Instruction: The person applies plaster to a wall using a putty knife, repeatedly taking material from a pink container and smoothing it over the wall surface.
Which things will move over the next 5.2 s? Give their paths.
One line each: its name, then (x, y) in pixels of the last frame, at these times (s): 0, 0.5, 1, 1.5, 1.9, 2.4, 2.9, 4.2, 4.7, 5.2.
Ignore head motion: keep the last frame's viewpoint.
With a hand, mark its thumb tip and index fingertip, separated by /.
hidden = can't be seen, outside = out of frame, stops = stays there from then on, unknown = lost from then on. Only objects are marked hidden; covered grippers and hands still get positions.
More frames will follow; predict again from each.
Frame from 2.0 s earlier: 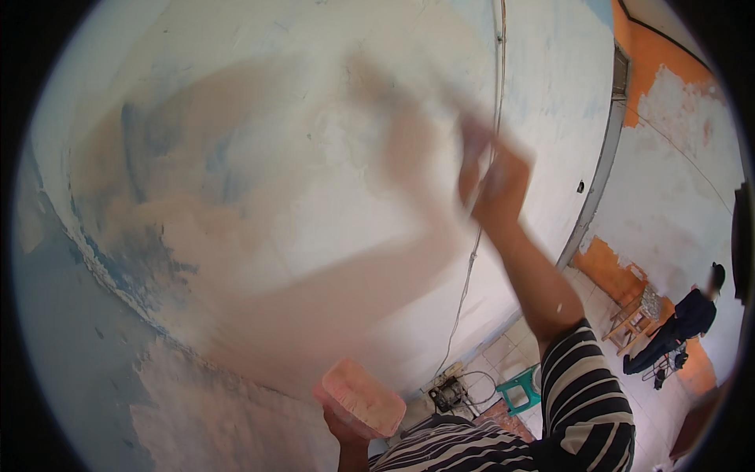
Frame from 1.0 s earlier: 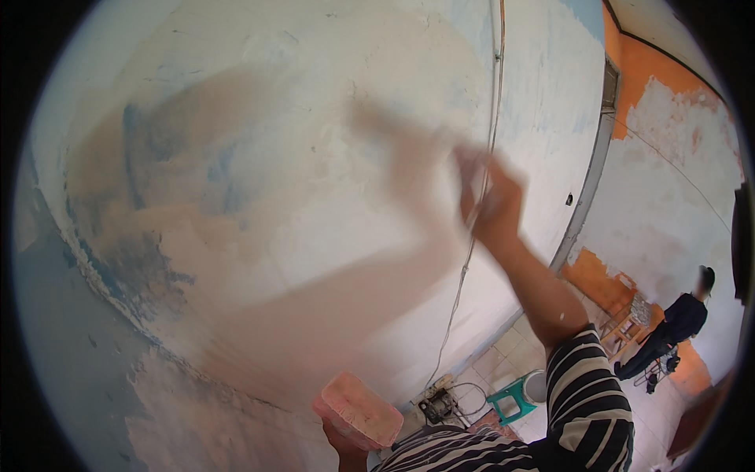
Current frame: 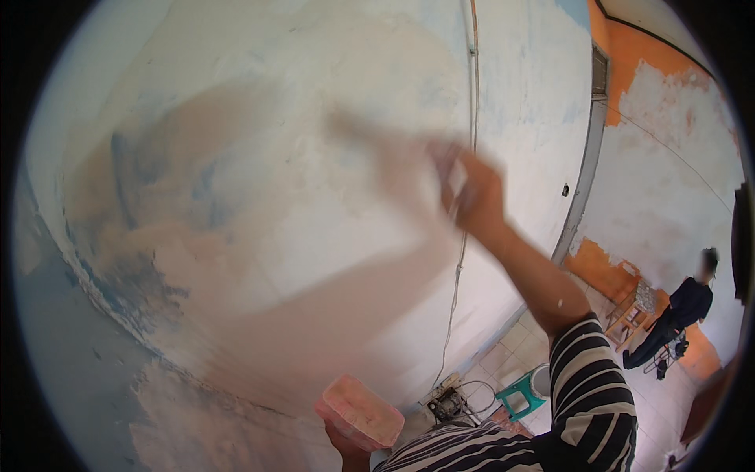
pink plastic container: (360, 413) (362, 410) (370, 410) (372, 404) (376, 401) (377, 379) (367, 369) (358, 383) (356, 370) (381, 377)
putty knife with red handle: (425, 151) (427, 133) (467, 93) (467, 129) (390, 333) (449, 262) (436, 366) (460, 333) (467, 334) (491, 147)
left hand: (322, 415)/(341, 394) (324, 411)/(345, 390) (334, 409)/(355, 388) (336, 407)/(353, 386) (341, 405)/(356, 385) (343, 389)/(357, 367) (334, 398)/(336, 364) (370, 403)/(352, 379) (352, 409)/(334, 382) (371, 401)/(339, 374)
right hand: (433, 181)/(419, 147) (450, 174)/(431, 144) (483, 134)/(476, 105) (463, 174)/(457, 145) (419, 338)/(402, 326) (467, 279)/(458, 266) (466, 369)/(450, 362) (483, 325)/(455, 312) (482, 320)/(461, 307) (512, 157)/(506, 142)

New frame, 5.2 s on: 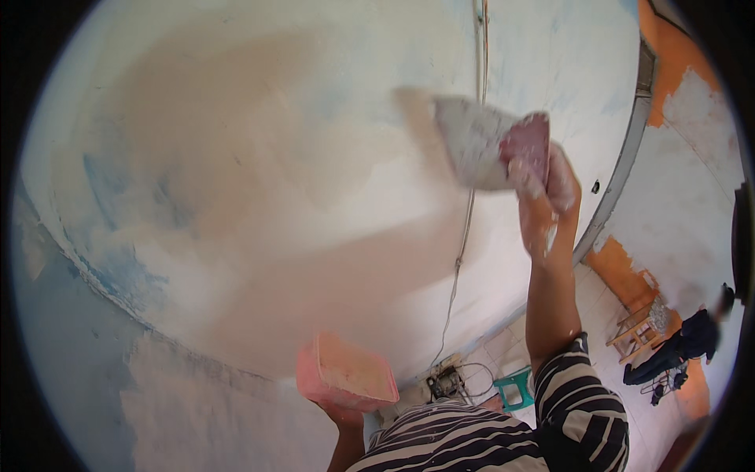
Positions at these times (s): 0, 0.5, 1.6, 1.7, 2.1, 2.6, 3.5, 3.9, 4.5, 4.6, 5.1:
pink plastic container: (347, 373) hidden (343, 372) (341, 377) (339, 370) (336, 371) (328, 376) (331, 378) (326, 383) (322, 385) (319, 388)
putty knife with red handle: (492, 145) (418, 179) (377, 257) (435, 177) (339, 310) (337, 286) (292, 204) (302, 106) (283, 291) (294, 232) (307, 308)
right hand: (516, 163)/(514, 140) (423, 218)/(410, 193) (390, 286)/(374, 265) (432, 206)/(430, 169) (367, 338)/(344, 323) (360, 320)/(341, 302) (333, 243)/(292, 228) (339, 165)/(303, 136) (332, 293)/(287, 289) (341, 272)/(295, 254) (344, 308)/(307, 302)

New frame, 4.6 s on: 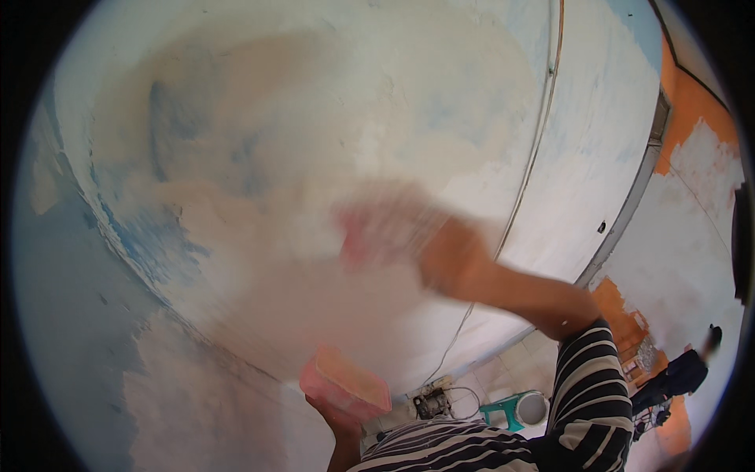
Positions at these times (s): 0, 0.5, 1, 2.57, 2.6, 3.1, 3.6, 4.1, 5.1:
pink plastic container: (346, 385) (340, 387) (330, 392) (329, 393) (329, 396) (335, 395) (336, 400) stops
putty knife with red handle: (372, 222) (362, 301) (352, 272) (363, 285) (366, 281) (364, 276) (373, 274) (407, 158) (404, 107)
left hand: (309, 396)/(325, 366) (302, 398)/(319, 370) (293, 405)/(307, 377) (293, 400)/(309, 381) (293, 400)/(309, 381) (298, 402)/(312, 381) (299, 408)/(313, 385) (300, 408)/(316, 388) (305, 407)/(325, 384)
right hand: (410, 268)/(372, 243) (399, 304)/(365, 294) (389, 307)/(367, 287) (399, 299)/(370, 285) (402, 307)/(369, 294) (387, 312)/(365, 300) (389, 307)/(363, 292) (414, 225)/(402, 198) (409, 174)/(402, 141)

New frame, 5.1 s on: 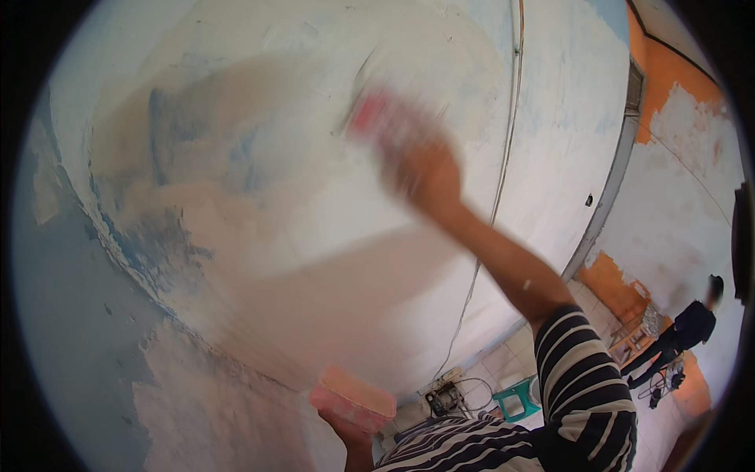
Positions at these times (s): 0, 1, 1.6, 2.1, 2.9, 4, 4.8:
pink plastic container: (353, 400) (351, 402) (351, 404) (348, 411) (344, 402) (304, 386) (323, 377)
putty knife with red handle: (380, 100) (484, 55) (497, 103) (465, 197) (421, 305) (383, 379) (344, 395)
left hand: (318, 410)/(335, 385) (315, 408)/(338, 383) (319, 413)/(331, 391) (316, 413)/(324, 395) (312, 410)/(320, 391) (262, 405)/(272, 365) (273, 399)/(293, 366)
right hand: (392, 163)/(382, 131) (487, 100)/(483, 73) (496, 152)/(500, 126) (463, 224)/(461, 198) (433, 323)/(429, 315) (413, 371)/(396, 355) (365, 392)/(342, 379)

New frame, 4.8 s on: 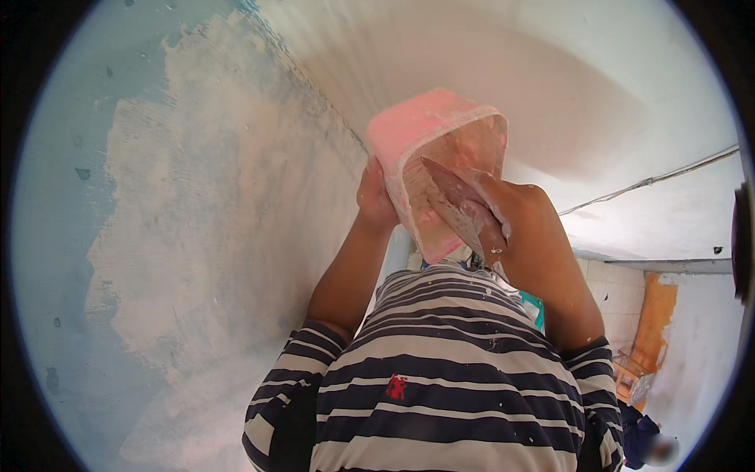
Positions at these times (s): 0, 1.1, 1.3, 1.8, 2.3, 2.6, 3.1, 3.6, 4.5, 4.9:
pink plastic container: (436, 165) (443, 171) (444, 194) (439, 198) (443, 198) (445, 198) (443, 197) (447, 198) (457, 200) (458, 206)
putty knife with red handle: (457, 206) (532, 197) (690, 170) hidden (661, 104) (632, 78) (549, 99) (534, 128) (679, 68) hidden
left hand: (350, 163)/(404, 130) (397, 155)/(438, 135) (397, 164)/(435, 145) (389, 171)/(431, 156) (394, 169)/(435, 155) (398, 171)/(439, 157) (395, 170)/(434, 156) (400, 173)/(440, 156) (407, 172)/(447, 159) (413, 175)/(455, 162)
right hand: (485, 221)/(468, 184) (553, 208)/(550, 180) (696, 198)/(703, 192) unknown

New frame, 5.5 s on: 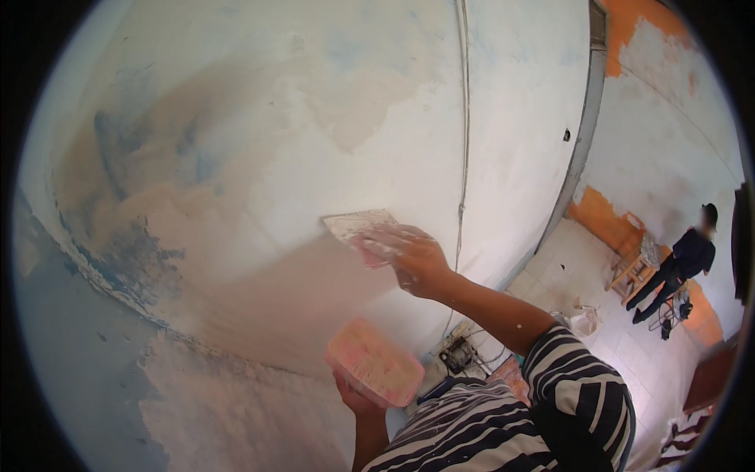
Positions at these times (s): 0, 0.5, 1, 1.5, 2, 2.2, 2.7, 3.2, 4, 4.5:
putty knife with red handle: (363, 234) (362, 248) (352, 213) (357, 190) (377, 146) (411, 58) (412, 42) (434, 16) (328, 247) (328, 241)
right hand: (399, 247)/(368, 236) (396, 259)/(367, 250) (384, 244)/(358, 230) (384, 215)/(369, 195) (401, 171)/(374, 149) (412, 118)/(397, 90) (415, 99)/(406, 67) (435, 66)/(425, 41) (358, 275)/(330, 267) (358, 259)/(323, 243)

